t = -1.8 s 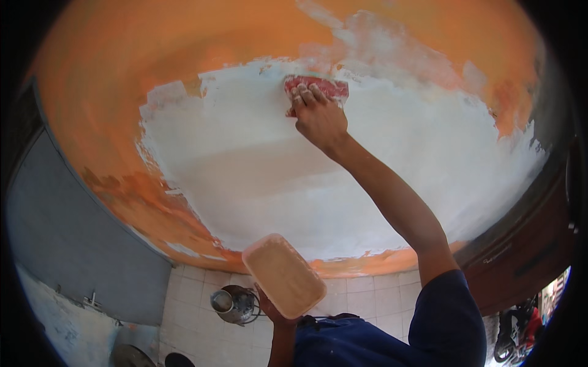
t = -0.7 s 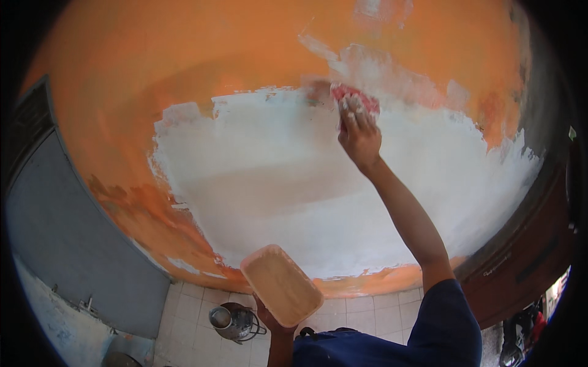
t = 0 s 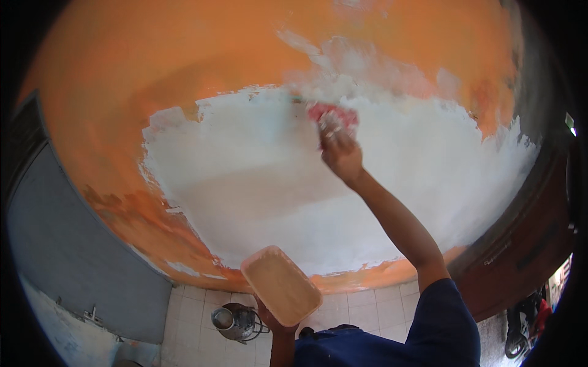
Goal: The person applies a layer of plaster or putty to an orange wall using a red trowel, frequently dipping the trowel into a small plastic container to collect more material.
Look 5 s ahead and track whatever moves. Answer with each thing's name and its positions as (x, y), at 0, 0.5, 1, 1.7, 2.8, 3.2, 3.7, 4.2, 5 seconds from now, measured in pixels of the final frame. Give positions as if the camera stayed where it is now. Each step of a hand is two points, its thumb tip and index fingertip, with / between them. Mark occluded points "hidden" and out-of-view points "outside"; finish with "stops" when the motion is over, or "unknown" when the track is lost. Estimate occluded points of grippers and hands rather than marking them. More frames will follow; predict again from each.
red plastic trowel: (333, 121) (315, 134) (316, 129) (306, 108) (299, 125) (338, 112) (324, 76) (311, 142) (325, 104)
small pink plastic putty container: (281, 285) (282, 286) (279, 286) (273, 282) (268, 290) (269, 286) (275, 284) (273, 287) (270, 290)
left hand: (257, 298)/(268, 277) (260, 298)/(269, 281) (257, 296)/(271, 278) (263, 293)/(262, 276) (247, 301)/(258, 283) (250, 297)/(260, 280) (255, 295)/(268, 277) (252, 299)/(263, 281) (256, 302)/(255, 283)
right hand: (327, 138)/(321, 121) (307, 156)/(301, 140) (301, 150)/(302, 131) (288, 126)/(289, 109) (296, 143)/(286, 121) (329, 135)/(322, 112) (323, 99)/(315, 78) (313, 161)/(305, 140) (322, 127)/(313, 106)

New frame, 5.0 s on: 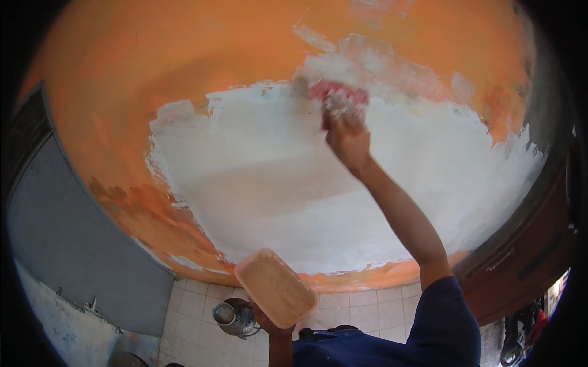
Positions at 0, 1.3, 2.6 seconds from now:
red plastic trowel: (339, 101) (313, 158) (359, 137)
small pink plastic putty container: (276, 288) (284, 288) (289, 280)
left hand: (261, 300)/(260, 281) (261, 301)/(271, 279) (274, 293)/(275, 278)
right hand: (335, 124)/(327, 102) (313, 168)/(306, 156) (356, 155)/(351, 137)

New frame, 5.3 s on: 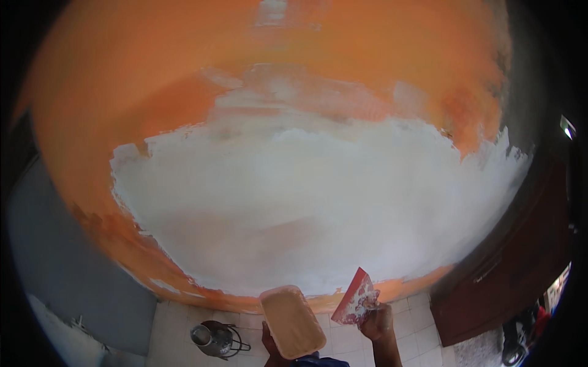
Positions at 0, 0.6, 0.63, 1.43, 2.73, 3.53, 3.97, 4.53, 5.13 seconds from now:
red plastic trowel: (356, 299) (316, 315) (312, 316) (284, 321) (278, 318) (294, 317) (289, 319) (285, 320) (276, 324)
small pink plastic putty container: (292, 322) (290, 328) (290, 329) (271, 324) (276, 325) (278, 328) (283, 333) (280, 333) (278, 333)
left hand: (264, 321)/(286, 302) (258, 326)/(280, 314) (257, 327)/(280, 315) (240, 320)/(267, 310) (247, 320)/(269, 311) (248, 322)/(274, 314) (252, 326)/(274, 319) (250, 326)/(271, 318) (249, 325)/(270, 318)
right hand: (369, 298)/(361, 291) (329, 312)/(319, 300) (326, 312)/(316, 300) (294, 327)/(296, 307) (285, 324)/(289, 309) (303, 320)/(307, 304) (297, 320)/(301, 305) (292, 322)/(296, 307) (281, 330)/(288, 314)

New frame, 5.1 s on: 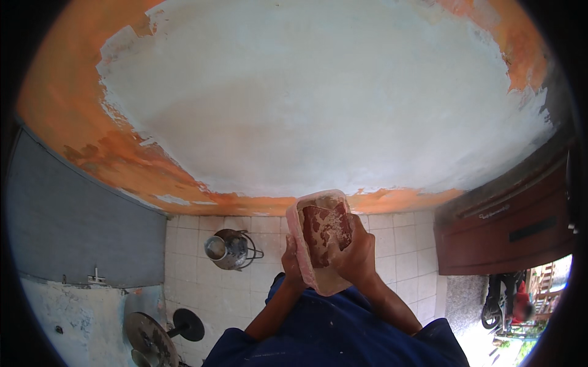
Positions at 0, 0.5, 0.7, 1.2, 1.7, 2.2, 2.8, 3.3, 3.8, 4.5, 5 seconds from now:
red plastic trowel: (326, 231) (323, 232) (329, 231) (348, 229) (357, 215) (386, 169) hidden outside outside (452, 1) outside
small pink plastic putty container: (322, 242) (321, 245) (320, 246) (309, 242) (324, 228) (348, 201) (372, 187) (355, 177) (362, 181) (347, 186) (340, 188)
left hand: (287, 236)/(310, 223) (283, 237)/(305, 225) (283, 237)/(306, 225) (277, 235)/(298, 220) (290, 227)/(309, 215) (310, 198)/(338, 183) (341, 182)/(370, 171) (321, 175)/(348, 161) (326, 179)/(355, 166) (311, 187)/(339, 171) (307, 185)/(337, 168)
right hand: (333, 240)/(340, 217) (333, 235)/(336, 211) (343, 235)/(343, 214) (359, 228)/(359, 207) (375, 225)/(364, 206) (401, 177)/(395, 161) unknown

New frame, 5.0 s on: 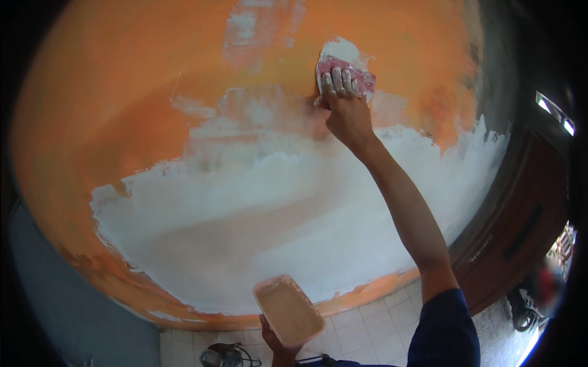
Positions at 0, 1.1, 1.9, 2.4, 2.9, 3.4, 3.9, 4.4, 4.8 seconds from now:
red plastic trowel: (345, 81) (354, 69) (345, 82) (347, 93) (331, 94) (341, 38) (359, 71) (322, 144) (337, 119)
left hand: (263, 312)/(284, 296) (258, 320)/(279, 303) (262, 321)/(282, 304) (260, 323)/(280, 305) (259, 319)/(279, 299) (260, 325)/(280, 307) (262, 318)/(283, 303) (263, 312)/(283, 297) (266, 316)/(287, 301)
right hand: (328, 102)/(324, 74) (358, 88)/(343, 53) (358, 99)/(332, 70) (361, 111)/(338, 85) (316, 128)/(312, 105) (354, 54)/(337, 34) (380, 90)/(357, 68) (314, 165)/(307, 147) (349, 136)/(324, 108)

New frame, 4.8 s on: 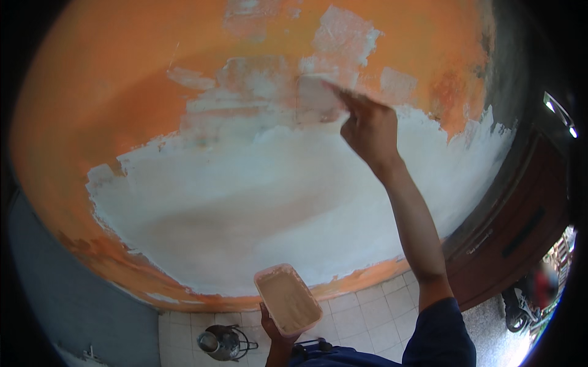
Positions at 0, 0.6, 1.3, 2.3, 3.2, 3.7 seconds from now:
red plastic trowel: (345, 95) (323, 150) (371, 133) (368, 104) (357, 134) (328, 147)
small pink plastic putty container: (288, 299) (280, 302) (278, 309) (289, 309) (276, 311) (278, 315)
left hand: (262, 302)/(284, 287) (257, 307)/(277, 291) (281, 320)/(269, 302) (287, 317)/(286, 299) (253, 317)/(274, 298) (286, 330)/(272, 304)
right hand: (357, 113)/(331, 83) (319, 172)/(312, 151) (372, 149)/(364, 132) (355, 126)/(354, 101) (357, 148)/(346, 130) (321, 164)/(312, 147)

